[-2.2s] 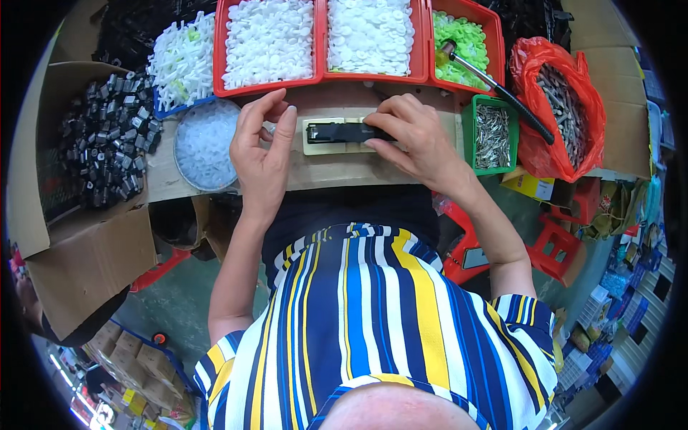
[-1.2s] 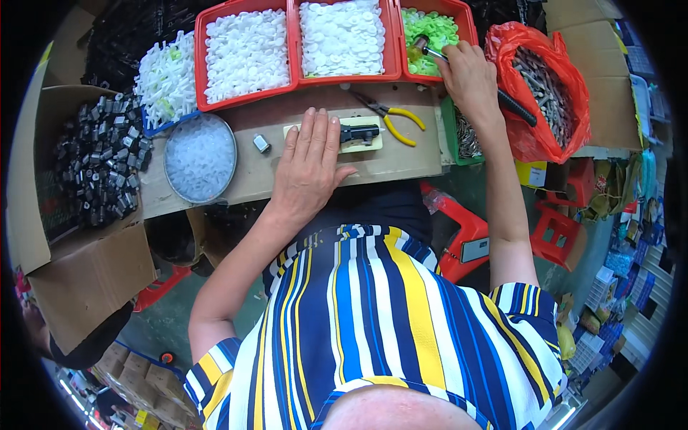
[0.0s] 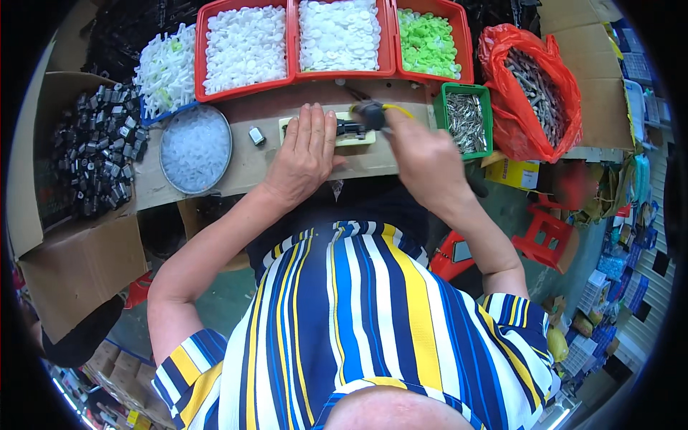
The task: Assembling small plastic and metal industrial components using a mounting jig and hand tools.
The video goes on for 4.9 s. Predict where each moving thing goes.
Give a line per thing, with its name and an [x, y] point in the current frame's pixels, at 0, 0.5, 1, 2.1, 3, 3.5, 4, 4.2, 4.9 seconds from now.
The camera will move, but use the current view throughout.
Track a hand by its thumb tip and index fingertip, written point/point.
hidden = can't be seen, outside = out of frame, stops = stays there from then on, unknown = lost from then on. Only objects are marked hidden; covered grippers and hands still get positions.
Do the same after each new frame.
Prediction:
black plastic gearbox assembly: [338, 129] [338, 129] [338, 129] [338, 129] [338, 129] [306, 108] [302, 137] [315, 154] [331, 147]
small hammer with black grip: [419, 148] [412, 134] [380, 139] [412, 156] [472, 78] stops
yellow-handled pliers: [389, 109] [389, 109] [389, 109] [389, 109] [389, 109] [382, 111] [385, 114] [390, 113] [388, 138]
left hand: [339, 157]/[326, 113] [343, 178]/[334, 136] [348, 176]/[338, 145] [323, 161]/[324, 135] [331, 140]/[340, 116] [324, 122]/[314, 98] [318, 144]/[308, 117] [319, 151]/[319, 130] [340, 156]/[332, 137]
right hand: [397, 137]/[391, 119] [375, 129]/[391, 120] [325, 138]/[342, 129] [366, 147]/[379, 140] [437, 54]/[453, 59] [390, 135]/[397, 118] [394, 130]/[397, 118] [401, 125]/[401, 115] [402, 152]/[399, 144]

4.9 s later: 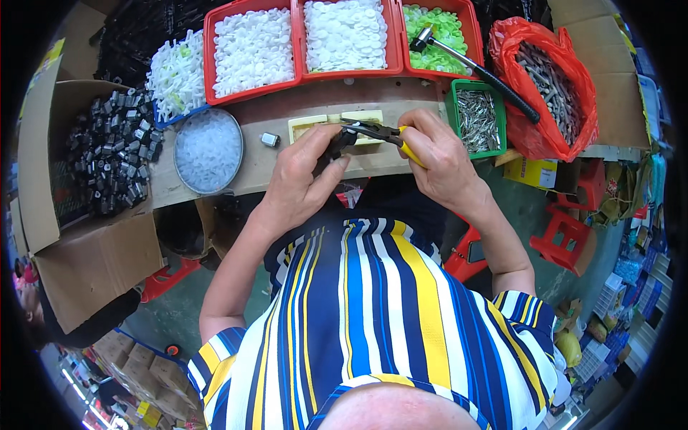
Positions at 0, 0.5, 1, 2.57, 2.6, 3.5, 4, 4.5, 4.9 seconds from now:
black plastic gearbox assembly: [335, 148] [330, 187] [319, 136] hidden hidden hidden hidden hidden hidden
yellow-handled pliers: [394, 138] [392, 156] [374, 146] [390, 107] stops
small silver and black motor: [270, 140] [270, 140] [270, 140] [270, 140] [270, 140] [272, 132] [272, 128] [291, 129] [286, 131]
black plastic housing half: hidden hidden hidden hidden hidden hidden [361, 114] [338, 128] [333, 129]
left hand: [347, 156]/[340, 138] [326, 143]/[336, 194] [289, 87]/[315, 97] [233, 231]/[228, 231] [230, 236]/[223, 231] [276, 146]/[272, 127] [279, 136]/[273, 121] [274, 128]/[284, 122] [276, 135]/[282, 122]
right hand: [411, 151]/[407, 143] [405, 163]/[405, 160] [359, 183]/[371, 160] [396, 122]/[408, 109] [395, 118]/[407, 104] outside [387, 96]/[390, 93] [365, 119]/[368, 117] [358, 115]/[356, 104]

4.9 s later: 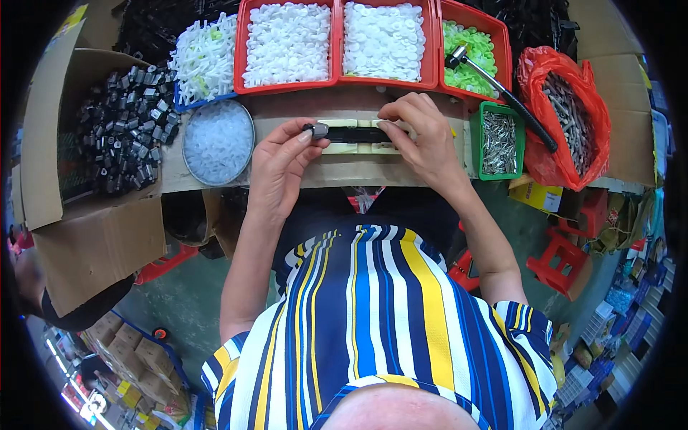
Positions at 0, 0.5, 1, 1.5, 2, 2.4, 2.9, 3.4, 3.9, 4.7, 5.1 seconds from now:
small silver and black motor: [317, 131] [336, 135] [331, 131] [335, 134] stops
black plastic housing half: [363, 134] [371, 137] [354, 133] [363, 132] [366, 133] [385, 130] stops
white plastic crown gear: hidden hidden hidden hidden hidden hidden hidden [326, 39] [321, 40] [365, 107] [371, 108]
thin metal axle pin: hidden hidden hidden hidden hidden hidden hidden [470, 104] [444, 96] [375, 105] [377, 111]
left hand: [304, 133]/[311, 120] [330, 143]/[326, 116] [321, 130]/[318, 121] [326, 133]/[324, 125] [332, 135]/[328, 127] [298, 86]/[297, 74] [319, 39]/[321, 31] [321, 45]/[325, 36] [315, 44]/[312, 33] [351, 111]/[361, 107] [357, 115]/[364, 113]
right hand: [388, 123]/[387, 112] [348, 147]/[346, 127] [345, 142]/[345, 124] [365, 142]/[368, 120] [365, 146]/[370, 125] [491, 126]/[495, 118] [490, 125]/[490, 120] [476, 110]/[477, 103] [448, 102]/[451, 96] [381, 101]/[378, 95] [383, 112]/[386, 101]

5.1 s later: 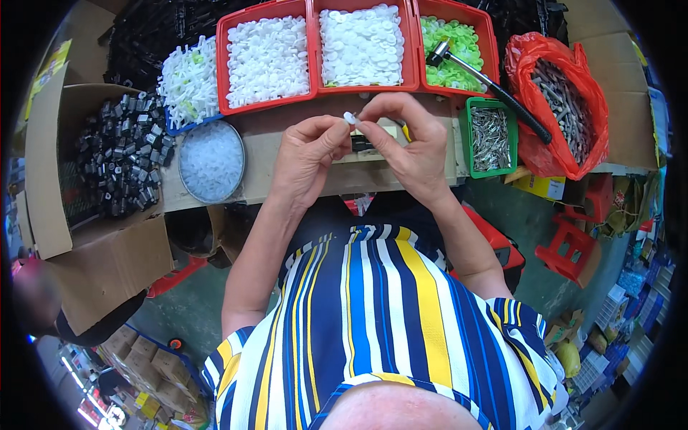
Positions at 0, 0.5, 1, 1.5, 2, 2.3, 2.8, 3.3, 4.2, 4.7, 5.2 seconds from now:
white plastic crown gear: [350, 118] [345, 140] [336, 146] [335, 144] [335, 144] [335, 144] [335, 144] [335, 144] [335, 144] hidden hidden
thin metal axle pin: [357, 120] [348, 137] [340, 145] [339, 143] [340, 142] hidden hidden hidden hidden hidden hidden
flat white plastic gear: hidden hidden hidden hidden hidden hidden hidden hidden [381, 61] [387, 86] [386, 115]
thin metal axle pin: hidden hidden hidden hidden hidden hidden hidden [465, 109] [418, 96] [389, 90] [389, 116]
left hand: [339, 126]/[347, 123] [351, 150]/[345, 130] [331, 172]/[328, 149] [334, 175]/[336, 151] [340, 169]/[338, 148] [342, 149]/[338, 133] [373, 66]/[375, 58] [366, 65]/[369, 55] [375, 65]/[373, 58] [376, 91]/[376, 82] [376, 119]/[375, 118]
right hand: [362, 121]/[365, 110] [355, 139]/[359, 131] [347, 141]/[350, 135] [346, 143]/[347, 136] [352, 140]/[354, 134] [476, 120]/[479, 115] [482, 124]/[482, 119] [471, 114]/[473, 108] [427, 102]/[429, 95] [396, 100]/[398, 93] [390, 119]/[394, 112]

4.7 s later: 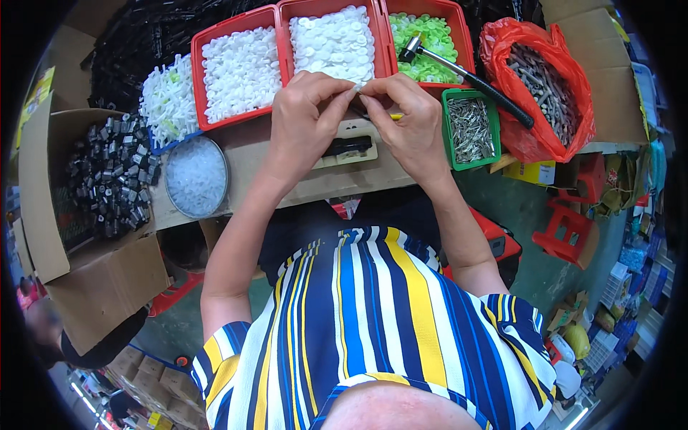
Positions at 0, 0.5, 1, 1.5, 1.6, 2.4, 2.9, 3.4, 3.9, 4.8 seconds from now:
flat white plastic gear: [358, 87] [359, 116] [346, 120] [316, 150] [315, 150] [319, 149] [316, 149] [322, 150] hidden hidden
thin metal axle pin: [360, 91] [363, 117] [348, 119] [322, 149] [320, 149] [322, 148] [321, 150] hidden hidden hidden
left hand: [348, 94]/[348, 84] [350, 121]/[350, 121] [340, 128]/[344, 128] [319, 169]/[318, 159] [321, 171]/[321, 161] [321, 173]/[321, 155] [312, 173]/[321, 156] [323, 172]/[324, 160] [412, 79]/[405, 72] [411, 76]/[408, 76]
right hand: [368, 101]/[369, 93] [364, 119]/[367, 112] [354, 128]/[360, 119] [332, 148]/[334, 139] [330, 149]/[332, 140] [336, 150]/[329, 140] [333, 151]/[331, 143] [366, 147]/[360, 132] [462, 119]/[465, 116] [431, 90]/[435, 86]

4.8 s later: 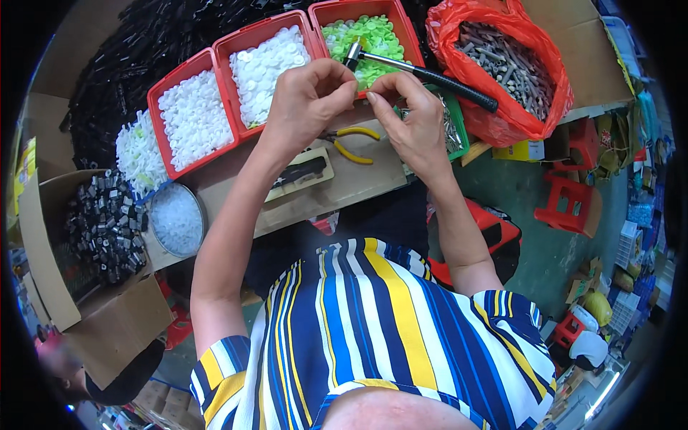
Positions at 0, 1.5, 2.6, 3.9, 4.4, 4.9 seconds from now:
green plastic gear: [356, 86] [323, 131] [274, 182] hidden [267, 184] [267, 184]
thin metal axle pin: [365, 92] [332, 128] hidden hidden hidden hidden
left hand: [351, 86]/[351, 86] [326, 142]/[317, 130] [298, 198]/[293, 179] [291, 194]/[288, 178] [266, 192]/[254, 178] [149, 135]/[140, 127]
right hand: [374, 97]/[379, 91] [337, 131]/[337, 122] [302, 171]/[300, 167] [328, 154]/[315, 142] [484, 36]/[480, 30] [482, 35]/[482, 25]

